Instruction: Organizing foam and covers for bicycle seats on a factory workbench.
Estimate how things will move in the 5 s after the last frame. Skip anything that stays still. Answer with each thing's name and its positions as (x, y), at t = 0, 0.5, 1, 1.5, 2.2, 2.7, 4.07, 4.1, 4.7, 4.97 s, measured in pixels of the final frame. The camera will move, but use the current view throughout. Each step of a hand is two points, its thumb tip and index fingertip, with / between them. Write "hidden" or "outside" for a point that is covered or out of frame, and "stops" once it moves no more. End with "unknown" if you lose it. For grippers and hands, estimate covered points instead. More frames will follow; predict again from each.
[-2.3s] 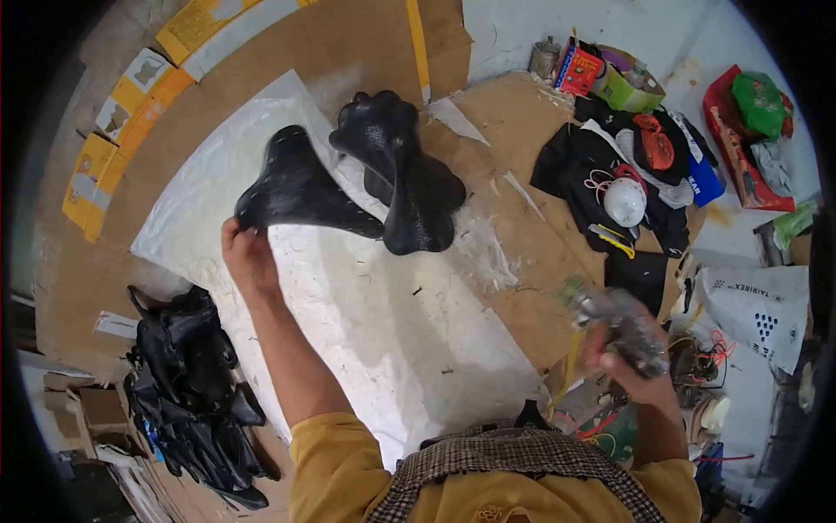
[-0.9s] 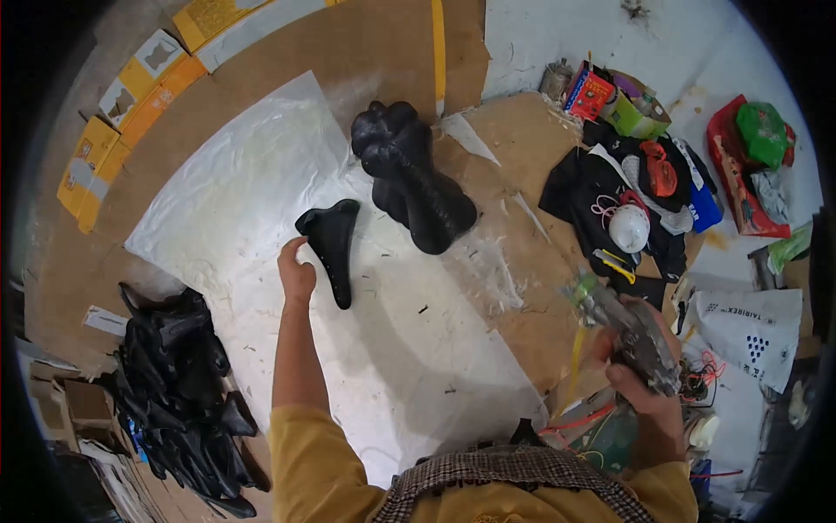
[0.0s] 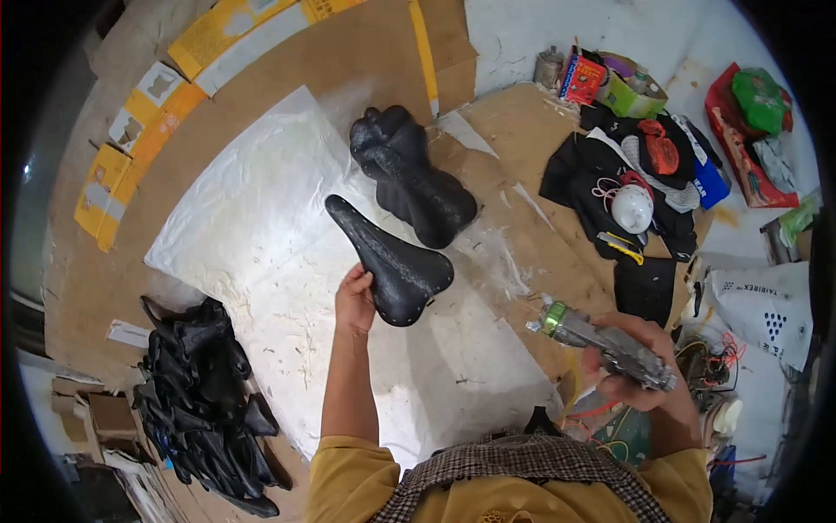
metal spray gun: (606, 345) (613, 334) (589, 319) (639, 284) (636, 240) (606, 297) (612, 239) (600, 235) (592, 209) (575, 243)
black bicycle seat cover: (395, 265) (417, 212) hidden hidden hidden hidden hidden hidden hidden hidden
black bicycle seat cover: hidden hidden hidden hidden (346, 209) (447, 181) hidden hidden hidden hidden
black bicycle seat cover: hidden hidden hidden hidden hidden hidden hidden hidden (328, 182) (361, 165)
left hand: (371, 274)/(374, 259) (403, 213)/(400, 205) (284, 312)/(278, 301) (320, 262)/(317, 257) (312, 232)/(305, 223) (436, 177)/(427, 169) (216, 331)/(221, 323) (232, 310)/(237, 300) (317, 202)/(312, 177) (338, 177)/(339, 163)
right hand: (601, 390)/(595, 318) (609, 358)/(606, 317) (595, 345)/(585, 311) (623, 324)/(622, 271) (627, 286)/(622, 234) (599, 325)/(597, 287) (590, 276)/(586, 233) (589, 275)/(585, 231) (582, 247)/(579, 202) (573, 273)/(571, 232)

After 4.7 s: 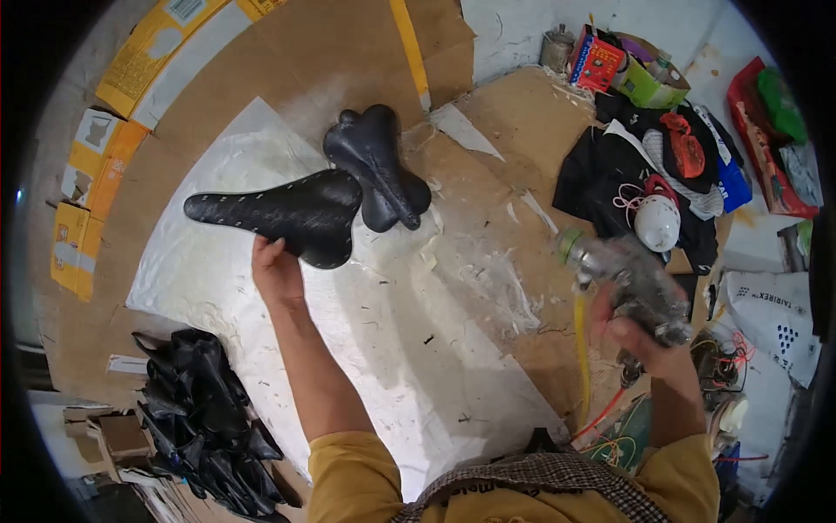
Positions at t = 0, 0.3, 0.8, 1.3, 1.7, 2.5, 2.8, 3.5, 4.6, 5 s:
metal spray gun: (627, 280) (598, 311) (578, 265) (546, 323) (593, 356) (601, 328) stops
stack of black seat covers: (379, 165) (379, 165) (379, 165) (370, 191) (185, 365) hidden hidden hidden hidden hidden
black bicycle seat cover: (293, 216) (335, 182) (306, 209) hidden hidden hidden hidden hidden hidden hidden
orange and yellow hoses: (598, 416) (598, 416) (598, 416) (598, 416) (598, 416) (598, 416) (598, 416) (676, 407) (630, 390) (622, 398)
red plastic bag: hidden hidden hidden hidden hidden hidden hidden (684, 328) (520, 257) (521, 254)
left hand: (282, 243)/(275, 211) (309, 200)/(310, 181) (285, 227)/(276, 198) (352, 187)/(354, 174) (181, 365)/(172, 358) (402, 422)/(375, 410) (394, 412)/(363, 400) (668, 381)/(659, 385) (479, 265)/(479, 263) (479, 252)/(478, 251)
right hand: (608, 328)/(608, 256) (591, 347)/(592, 286) (564, 308)/(564, 251) (550, 359)/(542, 314) (598, 375)/(589, 340) (630, 417)/(636, 395) (655, 469)/(670, 454) (618, 412)/(621, 401) (629, 397)/(629, 387) (627, 400)/(625, 391)

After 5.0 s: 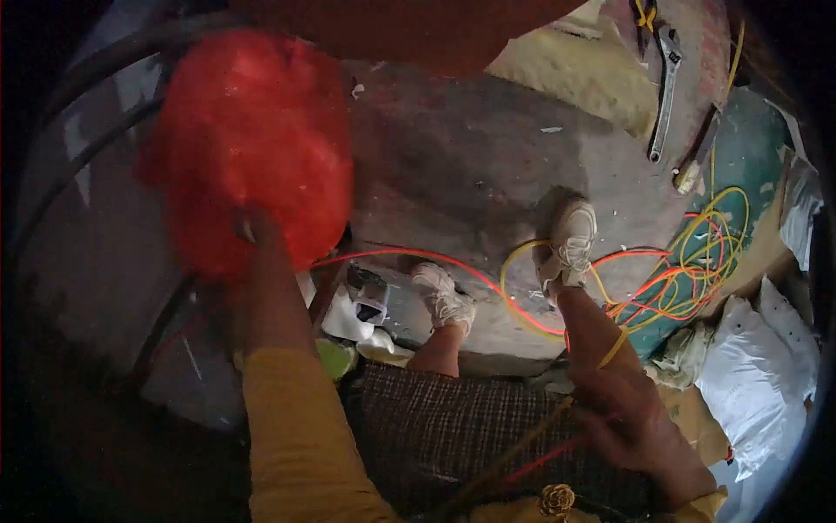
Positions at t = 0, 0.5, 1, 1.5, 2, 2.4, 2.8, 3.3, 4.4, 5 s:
clean white sheet: (246, 229) (245, 235) (300, 236) (333, 224) (318, 227) (341, 258) (598, 192) hidden (302, 477) (310, 428)
orange and yellow hoses: (555, 431) outside hidden hidden hidden hidden hidden hidden hidden hidden
red plastic bag: (255, 150) (215, 180) hidden hidden hidden hidden hidden hidden hidden hidden
left hand: (246, 202)/(250, 194) (231, 265)/(233, 252) (359, 322)/(348, 297) (301, 329)/(307, 299) (313, 322)/(301, 305) (303, 298)/(312, 275) (377, 357)/(418, 291) unknown
right hand: (586, 421)/(582, 385) (554, 367)/(555, 344) (370, 338)/(375, 277) (337, 305)/(316, 263) (324, 266)/(349, 245) outside/(350, 518) unknown

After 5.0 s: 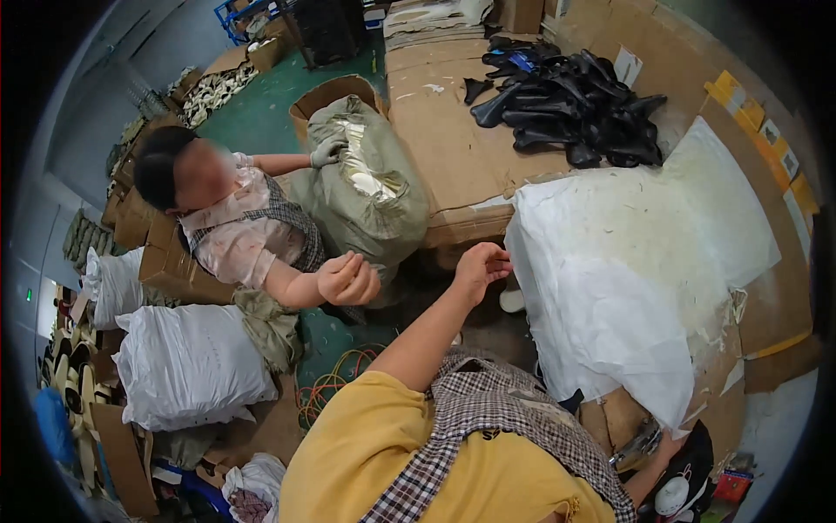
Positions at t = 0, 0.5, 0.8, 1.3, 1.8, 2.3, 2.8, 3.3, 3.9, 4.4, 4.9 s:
yellow utility knife: (652, 483) (652, 483) (646, 499) (667, 482) (618, 262) (442, 178) (406, 207) (403, 207) (427, 184) (405, 211) (448, 181)
thin white string: hidden hidden hidden hidden (388, 210) (384, 220) (372, 197) (366, 186) (364, 197) (359, 196) (356, 193)
left hand: (495, 247)/(500, 249) (467, 237)/(473, 247) (540, 283)/(538, 284) (484, 295)/(483, 298) (433, 231)/(433, 230) (386, 227)/(390, 214) (373, 212)/(372, 212) (374, 208)/(373, 208) (363, 212)/(362, 211) (363, 218)/(363, 216) (353, 207)/(352, 202)
right hand: (670, 423)/(681, 420) (638, 455)/(651, 455) (636, 505)/(640, 508) (660, 490)/(658, 490) (635, 286)/(627, 289) (456, 194)/(451, 190) (412, 221)/(418, 224) (410, 223)/(421, 223) (431, 205)/(435, 209) (413, 225)/(418, 231) (459, 201)/(459, 207)

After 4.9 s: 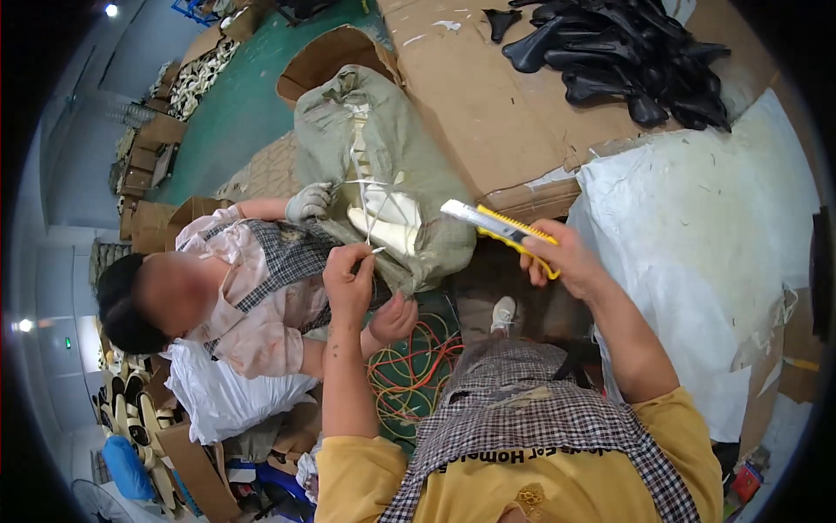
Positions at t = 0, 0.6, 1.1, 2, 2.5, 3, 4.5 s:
clean white sheet: (666, 288) (666, 288) (666, 288) (666, 288) (666, 288) (666, 288) (690, 337)
yellow utility knife: (504, 231) (394, 241) (557, 227) (669, 490) stops
thin white string: (370, 243) (352, 240) (295, 237) (697, 450) hidden hidden hidden
left hand: (370, 260)/(367, 256) (345, 254)/(343, 252) (293, 250)/(298, 249) (689, 420)/(697, 416) (641, 497)/(649, 493) (694, 435)/(698, 429) (739, 250)/(735, 242)
right hand: (519, 251)/(519, 252) (416, 263)/(411, 241) (573, 246)/(566, 239) (691, 455)/(704, 454) outside outside (707, 458)/(707, 453)

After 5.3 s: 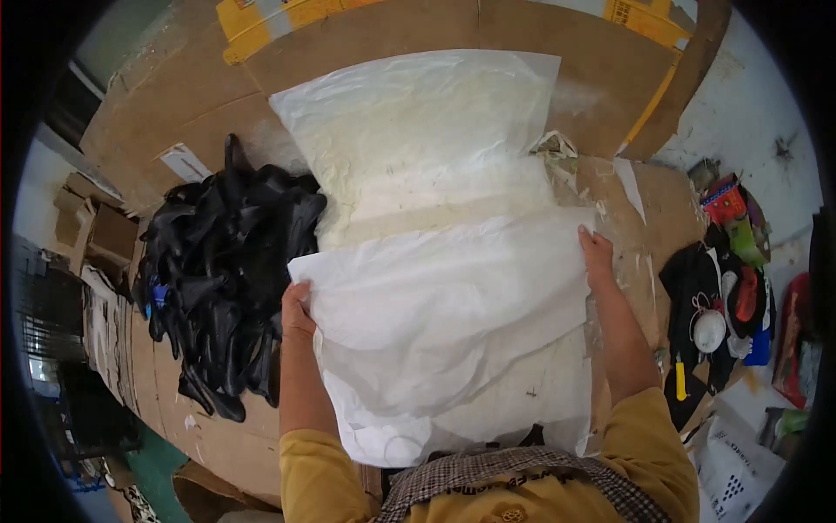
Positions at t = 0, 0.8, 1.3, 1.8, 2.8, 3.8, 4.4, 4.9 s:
clean white sheet: (447, 307) (409, 228) (424, 231) (420, 229) (444, 221) (384, 187) (439, 238) (440, 229)
left hand: (310, 288)/(309, 273) (297, 208)/(295, 211) (320, 197)/(313, 209) (332, 200)/(324, 192) (312, 306)/(313, 304) (337, 318)/(337, 315) (334, 321)/(332, 325) (357, 226)/(341, 203)
right hand: (581, 229)/(583, 248) (522, 176)/(531, 193) (535, 166)/(544, 172) (456, 160)/(458, 156) (580, 213)/(558, 206) (418, 77)/(432, 85) (558, 290)/(562, 293) (494, 211)/(499, 183)

